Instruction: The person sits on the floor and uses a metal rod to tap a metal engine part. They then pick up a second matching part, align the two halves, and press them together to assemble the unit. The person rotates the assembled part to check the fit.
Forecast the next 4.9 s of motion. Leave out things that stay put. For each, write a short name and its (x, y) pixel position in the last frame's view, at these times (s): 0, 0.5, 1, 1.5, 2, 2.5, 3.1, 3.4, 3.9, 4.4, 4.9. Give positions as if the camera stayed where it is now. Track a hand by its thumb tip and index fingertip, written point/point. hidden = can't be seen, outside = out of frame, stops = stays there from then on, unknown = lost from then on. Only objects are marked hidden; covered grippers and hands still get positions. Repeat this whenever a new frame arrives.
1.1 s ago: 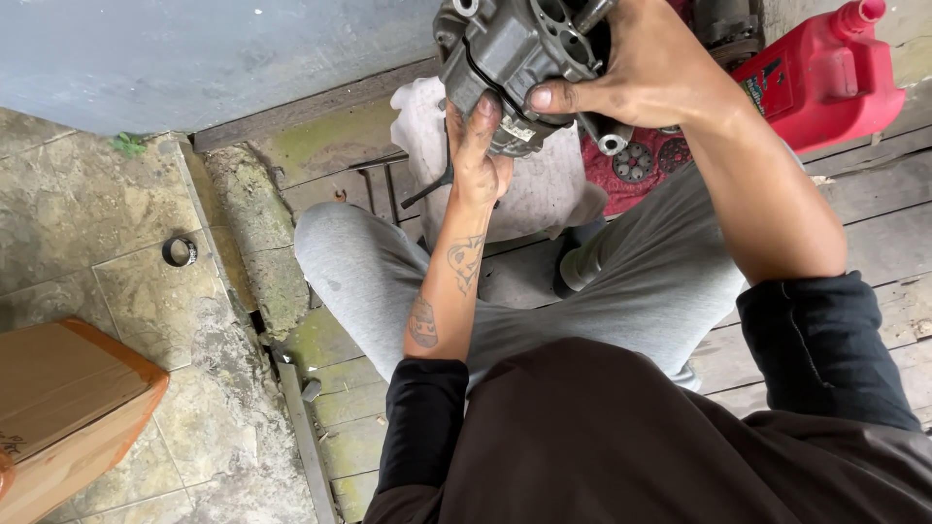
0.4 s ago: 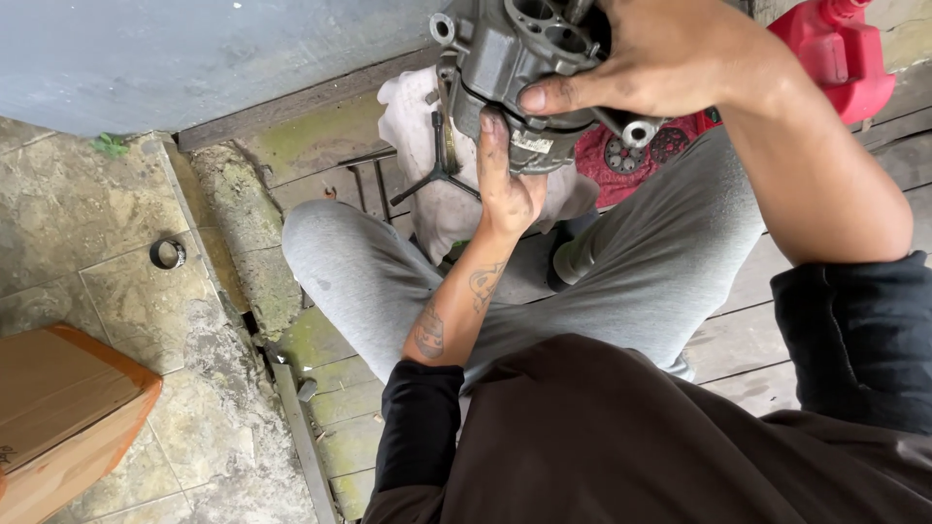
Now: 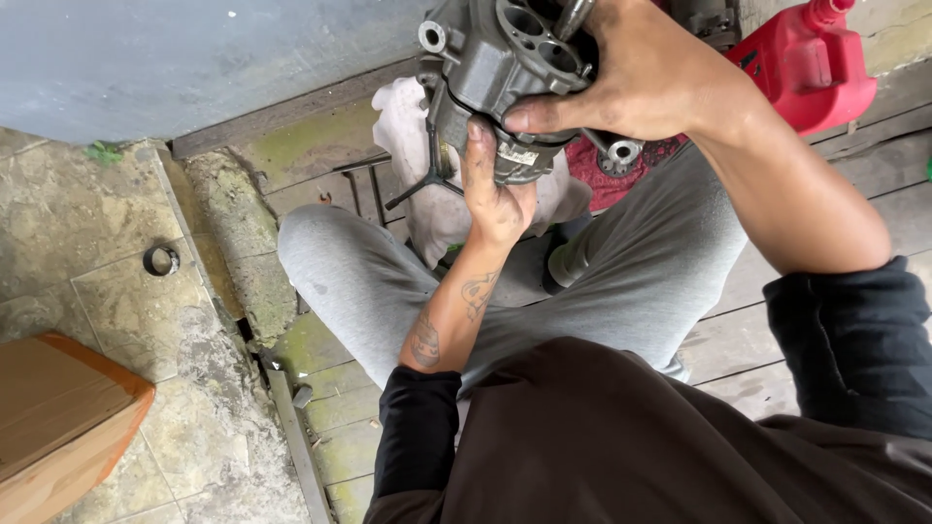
grey metal compressor housing: (513, 84) (533, 77) (569, 79) (607, 76) (621, 69) (607, 49) (654, 26) (656, 34) (672, 48) (645, 59) (648, 55)
metal T-handle wrench: (377, 198) (377, 198) (377, 198) (377, 198) (377, 198) (373, 187) (226, 92) (477, 97) (528, 89) (512, 68) (492, 91)
left hand: (476, 133)/(511, 104) (458, 94)/(493, 53) (517, 83)/(510, 37) (398, 159)/(400, 148) (346, 146)/(347, 139) (365, 176)/(359, 167) (238, 154)/(250, 168) (437, 151)/(446, 164) (482, 142)/(480, 150) (475, 128)/(479, 156) (459, 148)/(470, 155)
right hand: (523, 131)/(522, 21) (567, 61)/outside (628, 80)/(559, 63) (667, 69)/(598, 56) (679, 68)/(614, 52) (669, 50)/(594, 48) (675, 37)/(645, 25) (641, 54)/(680, 17) (657, 65)/(725, 14) (630, 89)/(688, 10) (631, 88)/(697, 4)

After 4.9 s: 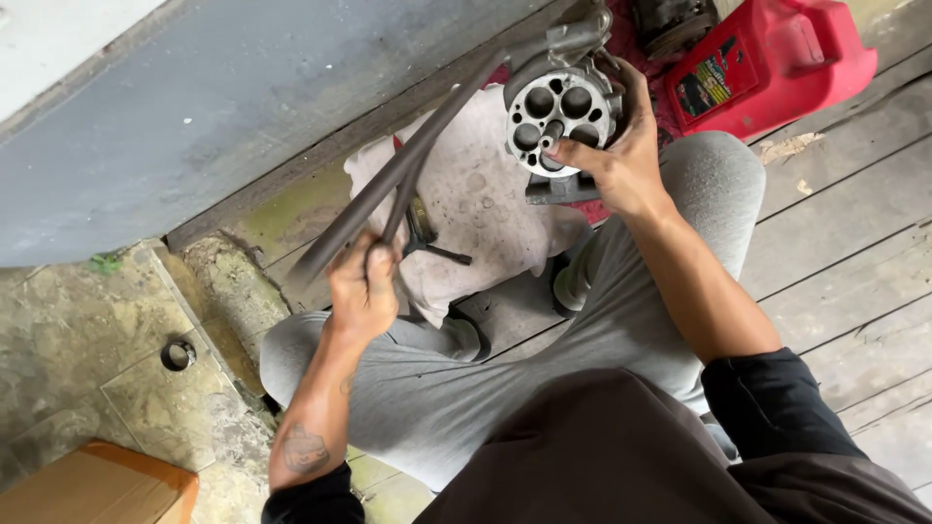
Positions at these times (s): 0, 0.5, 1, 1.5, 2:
grey metal compressor housing: (561, 116) (584, 93) (618, 67) (630, 43) (620, 60)
metal T-handle wrench: (403, 196) (405, 178) (445, 203) (408, 186) (434, 165)
left hand: (387, 252)/(405, 250) (385, 239)/(404, 258) (415, 248)/(426, 263) (406, 249)/(427, 278) (430, 221)/(454, 248)
right hand: (551, 151)/(598, 58) (600, 102)/(574, 90) (685, 74)/(598, 60) (690, 65)/(590, 45) (656, 89)/(571, 70)

